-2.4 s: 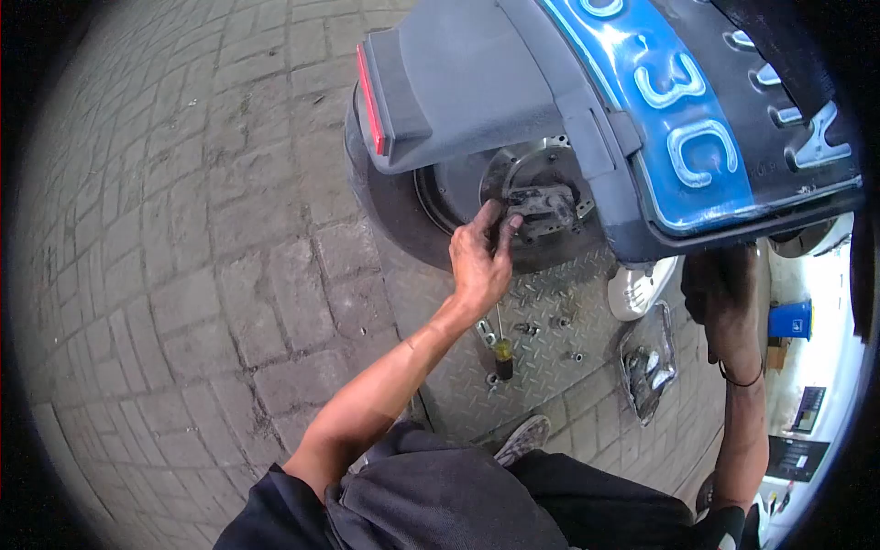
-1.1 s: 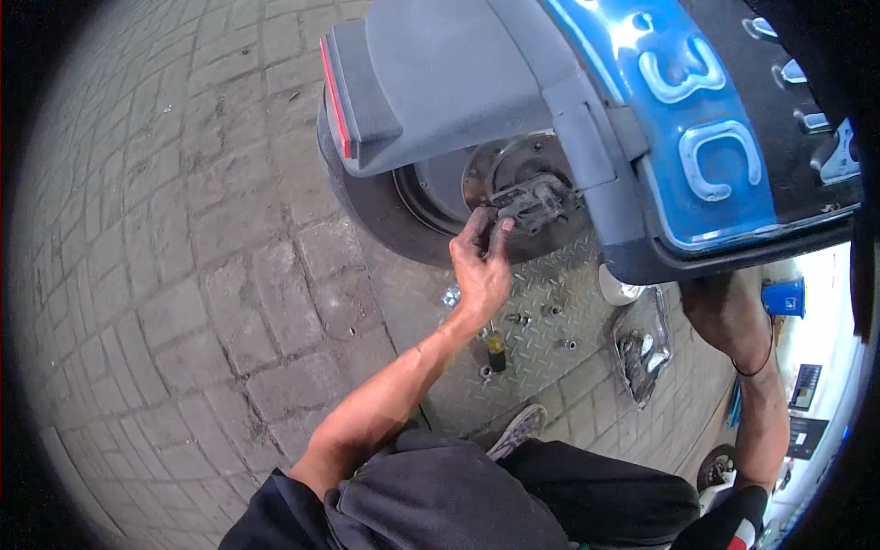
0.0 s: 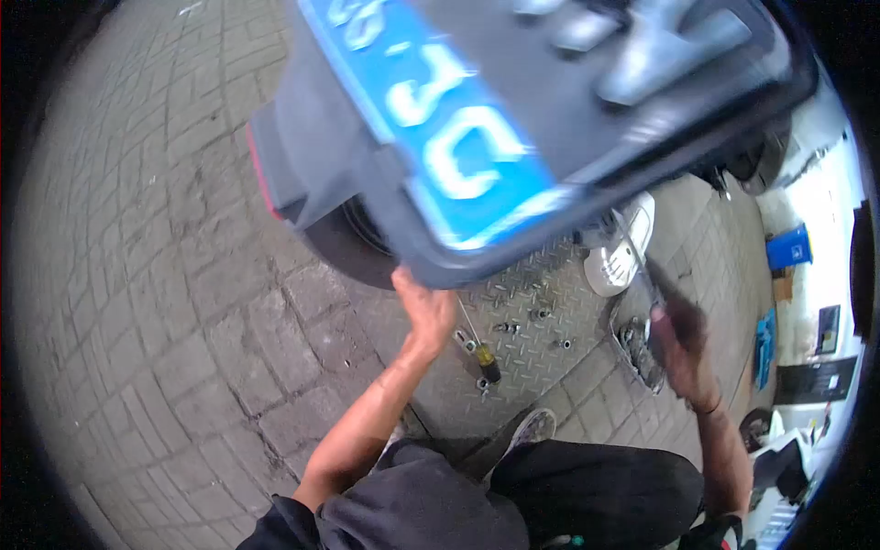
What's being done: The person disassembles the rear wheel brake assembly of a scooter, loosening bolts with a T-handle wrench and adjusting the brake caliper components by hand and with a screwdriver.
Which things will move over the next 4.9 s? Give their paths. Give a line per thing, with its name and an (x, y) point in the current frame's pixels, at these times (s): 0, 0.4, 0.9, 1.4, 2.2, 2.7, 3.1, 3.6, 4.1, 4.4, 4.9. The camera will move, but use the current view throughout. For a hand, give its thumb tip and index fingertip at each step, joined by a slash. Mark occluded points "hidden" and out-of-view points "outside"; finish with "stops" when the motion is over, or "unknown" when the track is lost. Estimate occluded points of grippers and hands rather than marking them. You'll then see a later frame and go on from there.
steel T-handle wrench: (634, 252) (602, 260) (589, 265) (573, 274) (534, 317) (570, 345) (567, 322) stops
left hand: (449, 240)/(441, 234) (456, 224)/(445, 218) (456, 221)/(444, 216) (448, 216)/(438, 214) (459, 183)/(463, 178) (446, 205)/(439, 204) (453, 219)/(439, 213) (442, 211)/(438, 206) (447, 211)/(443, 207) (448, 214)/(446, 212) (439, 202)/(437, 201)
right hand: (650, 309)/(649, 269) (605, 321)/(606, 294) (590, 318)/(586, 301) (569, 327)/(559, 325) (542, 365)/(536, 350) (567, 374)/(570, 360) (562, 274)/(568, 248) (518, 228)/(523, 212) (514, 220)/(523, 207) (516, 217)/(520, 204) (512, 226)/(513, 215)

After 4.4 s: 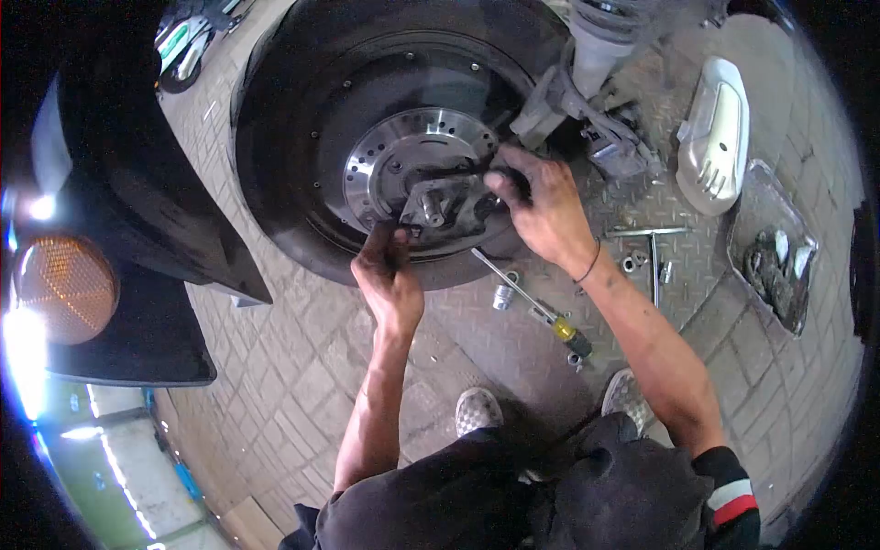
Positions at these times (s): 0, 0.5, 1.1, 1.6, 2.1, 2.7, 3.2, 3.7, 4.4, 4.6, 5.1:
left hand: (397, 226)/(401, 222) (383, 218)/(388, 214) (385, 222)/(391, 222) (387, 217)/(391, 220) (385, 219)/(387, 208) (400, 226)/(393, 216) (424, 215)/(421, 199) (418, 205)/(414, 193) (411, 205)/(411, 190) (389, 237)/(386, 224) (432, 224)/(412, 190)
right hand: (491, 184)/(500, 162) (490, 199)/(495, 180) (496, 204)/(495, 191) (501, 209)/(496, 196) (504, 219)/(495, 198) (498, 192)/(503, 182) (479, 187)/(476, 166) (464, 189)/(463, 176) (467, 194)/(462, 179) (508, 228)/(495, 209) (653, 340)/(666, 326)

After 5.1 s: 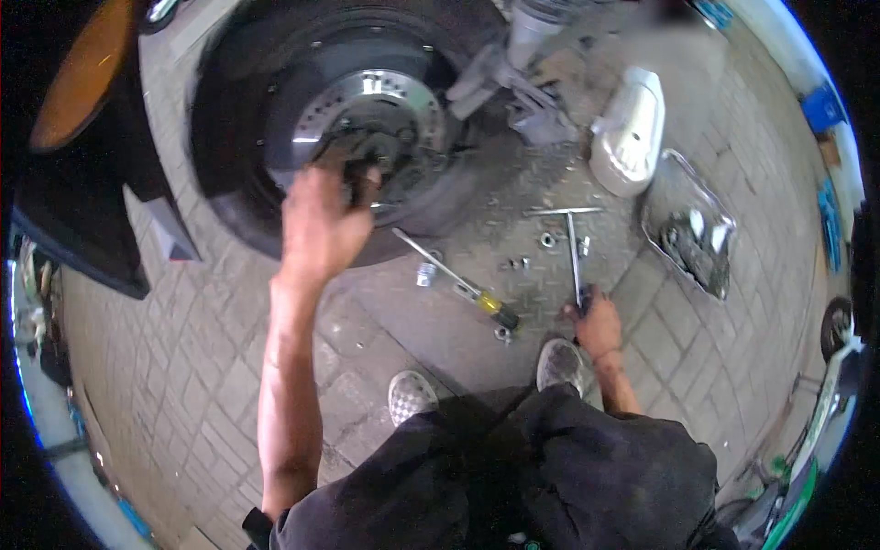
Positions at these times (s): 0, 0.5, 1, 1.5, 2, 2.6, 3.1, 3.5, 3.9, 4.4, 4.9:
steel T-handle wrench: (575, 253) (574, 253) (646, 245) (480, 158) (411, 113) (441, 153) (452, 143) (482, 93) (504, 61) (527, 27) (536, 75)
grey metal brake caliper bracket: (377, 146) (375, 157) (352, 169) (323, 199) (314, 196) (314, 196) (314, 196) (314, 196) (314, 196) (323, 193) (337, 185)
left hand: (373, 175)/(356, 145) (395, 168)/(369, 141) (362, 194)/(341, 176) (334, 223)/(327, 215) (285, 226)/(221, 219) (260, 212)/(208, 212) (260, 211)/(209, 212) (259, 213)/(208, 216) (344, 224)/(332, 219) (356, 203)/(351, 210) (364, 206)/(355, 210)
right hand: (579, 306)/(591, 293) (574, 309)/(590, 296) (648, 317)/(650, 301) (501, 239)/(513, 180) (452, 145)/(473, 129) (444, 190)/(474, 147) (444, 174)/(481, 119) (592, 130)/(596, 97) (667, 131)/(665, 110) (679, 136)/(685, 127) (674, 168)/(686, 172)

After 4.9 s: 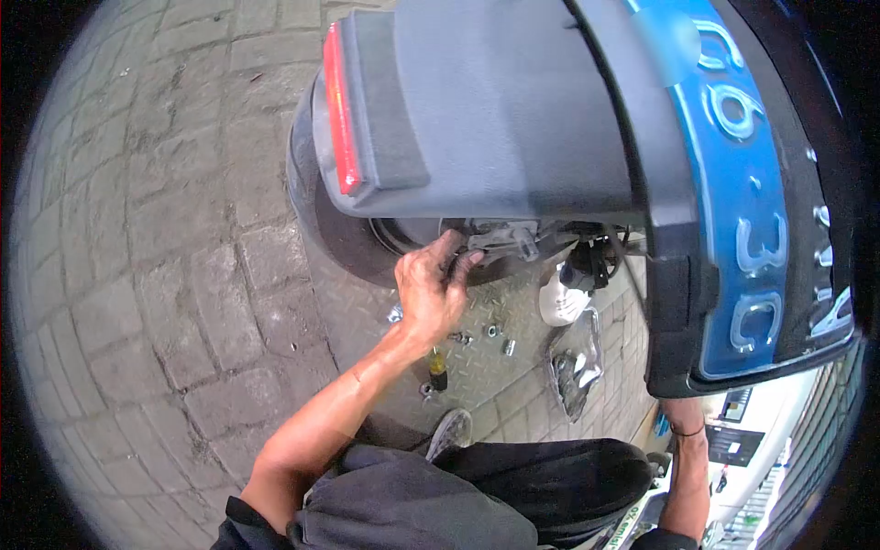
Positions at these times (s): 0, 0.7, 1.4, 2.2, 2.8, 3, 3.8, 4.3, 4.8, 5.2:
steel T-handle wrench: (626, 264) (634, 332) (626, 288) (554, 297) (574, 290) (593, 292) (656, 319) (644, 334) (634, 317) (634, 309)
left hand: (473, 258)/(460, 253) (476, 262)/(456, 260) (472, 261)/(464, 256) (426, 192)/(399, 127) (490, 260)/(498, 232) (511, 254)/(507, 228) (609, 225)/(594, 218) (613, 267)/(604, 260) (615, 245)/(600, 243) (596, 232)/(590, 231)
right hand: (662, 361)/(662, 363) (639, 334)/(631, 335) (631, 373)/(631, 345) (557, 386)/(562, 362) (602, 379)/(611, 338) (634, 369)/(628, 338) (707, 332)/(698, 328) (686, 343)/(682, 347) (679, 337)/(674, 334) (680, 333)/(680, 325)

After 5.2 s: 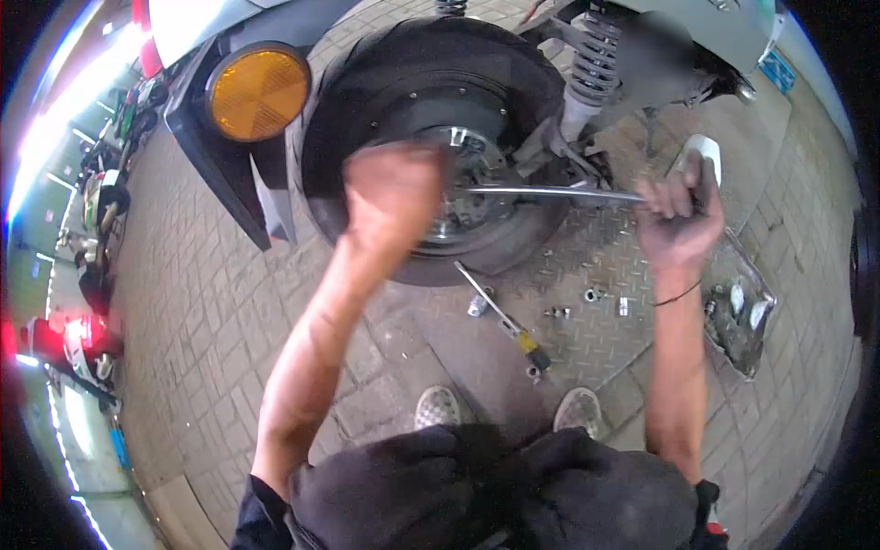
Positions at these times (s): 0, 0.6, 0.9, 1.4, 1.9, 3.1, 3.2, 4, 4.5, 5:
steel T-handle wrench: (547, 192) (514, 181) (492, 193) (523, 211) (594, 288) (624, 328) (627, 328) (579, 311) stops
grey metal brake caliper bracket: (467, 201) (467, 201) (467, 201) (467, 201) (462, 185) (464, 180) stops
left hand: (428, 164)/(423, 168) (399, 162)/(392, 173) (396, 168)/(385, 178) (448, 109)/(424, 124) (439, 149)/(432, 128) (448, 146)/(429, 123) (442, 146)/(427, 128) (432, 161)/(416, 151) (435, 161)/(418, 149) (437, 160)/(421, 145)
right hand: (704, 181)/(691, 168) (697, 162)/(697, 119) (713, 175)/(670, 155) (630, 297)/(609, 263) (607, 347)/(600, 343) (628, 373)/(631, 364) (632, 374)/(635, 364) (499, 183)/(478, 122) (481, 196)/(469, 125) (483, 189)/(471, 123)

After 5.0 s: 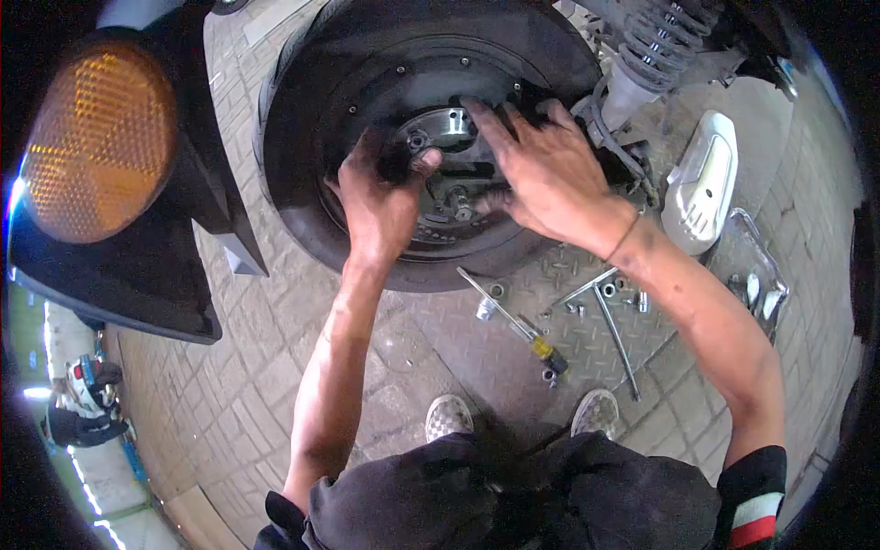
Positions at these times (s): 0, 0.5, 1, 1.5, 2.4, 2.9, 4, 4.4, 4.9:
steel T-handle wrench: (613, 330) (613, 330) (607, 318) (610, 315) (518, 268) (543, 265) (553, 268) (633, 305) (651, 304)
grey metal brake caliper bracket: (465, 176) (463, 179) (468, 179) (457, 184) (454, 175) (454, 175) (454, 175) (453, 183) (426, 229)
left hand: (439, 154)/(415, 135) (439, 155)/(409, 133) (452, 158)/(411, 131) (438, 168)/(390, 158) (317, 176)/(331, 173) (303, 189)/(316, 180) (415, 230)/(343, 215) (473, 230)/(368, 179) (423, 240)/(367, 188)
right hand: (497, 188)/(482, 104) (503, 178)/(481, 133) (623, 357)/(639, 344) (620, 363)/(620, 353) (557, 351)/(566, 327) (564, 327)/(569, 320) (566, 342)/(576, 318) (587, 358)/(590, 339) (579, 348)/(591, 336)

